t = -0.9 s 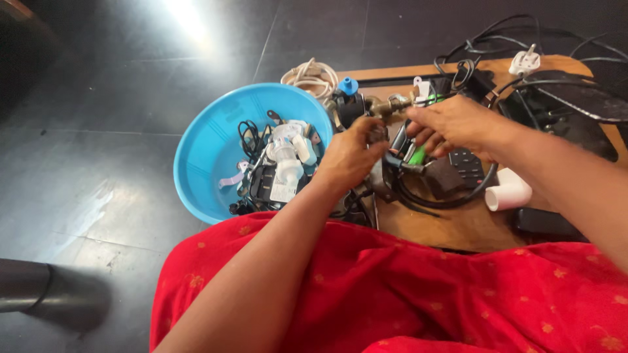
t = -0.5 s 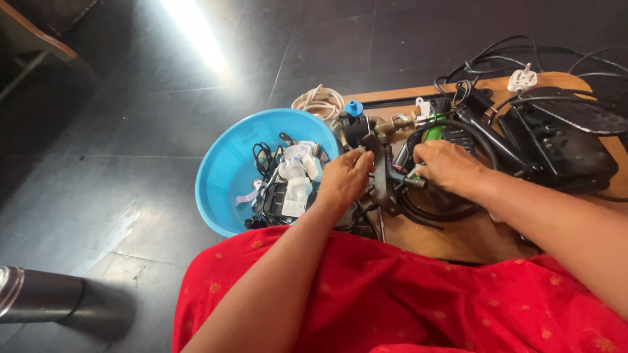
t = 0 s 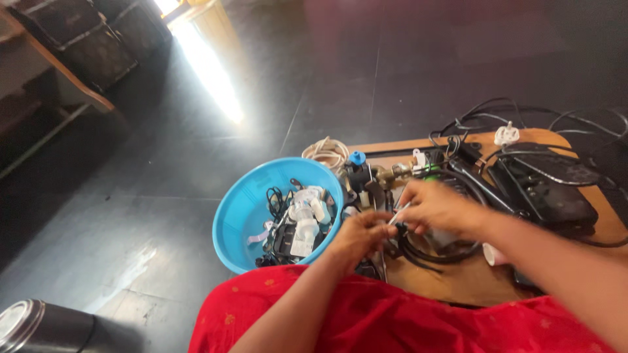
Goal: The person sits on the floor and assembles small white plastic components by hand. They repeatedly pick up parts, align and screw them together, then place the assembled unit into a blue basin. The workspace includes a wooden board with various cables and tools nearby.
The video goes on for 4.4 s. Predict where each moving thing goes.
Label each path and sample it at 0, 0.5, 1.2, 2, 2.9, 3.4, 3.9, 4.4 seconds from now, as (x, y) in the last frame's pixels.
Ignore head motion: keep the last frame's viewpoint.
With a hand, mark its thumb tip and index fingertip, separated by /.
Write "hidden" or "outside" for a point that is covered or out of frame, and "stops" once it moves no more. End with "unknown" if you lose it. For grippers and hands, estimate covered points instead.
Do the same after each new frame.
small silver metal bolt: (398, 215) (394, 227) (403, 228) (406, 235) (408, 234) (411, 231) (411, 232) (406, 234)
left hand: (391, 230)/(391, 219) (392, 235)/(397, 238) (402, 239)/(402, 243) stops
right hand: (399, 215)/(403, 209) (395, 213)/(393, 212) (414, 181)/(409, 207) (404, 223)/(408, 233) (411, 188)/(406, 222) (408, 198)/(414, 224) (410, 190)/(406, 215) (410, 227)/(409, 229)

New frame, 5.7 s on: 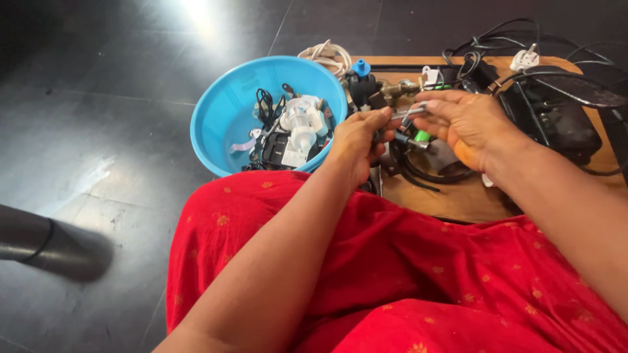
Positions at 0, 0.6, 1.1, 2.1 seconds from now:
left hand: (386, 109)/(388, 115) (393, 124)/(393, 121) (394, 129)/(395, 127) (384, 126)/(385, 125)
right hand: (429, 102)/(420, 98) (430, 107)/(423, 101) (430, 98)/(423, 118) (429, 93)/(420, 142)

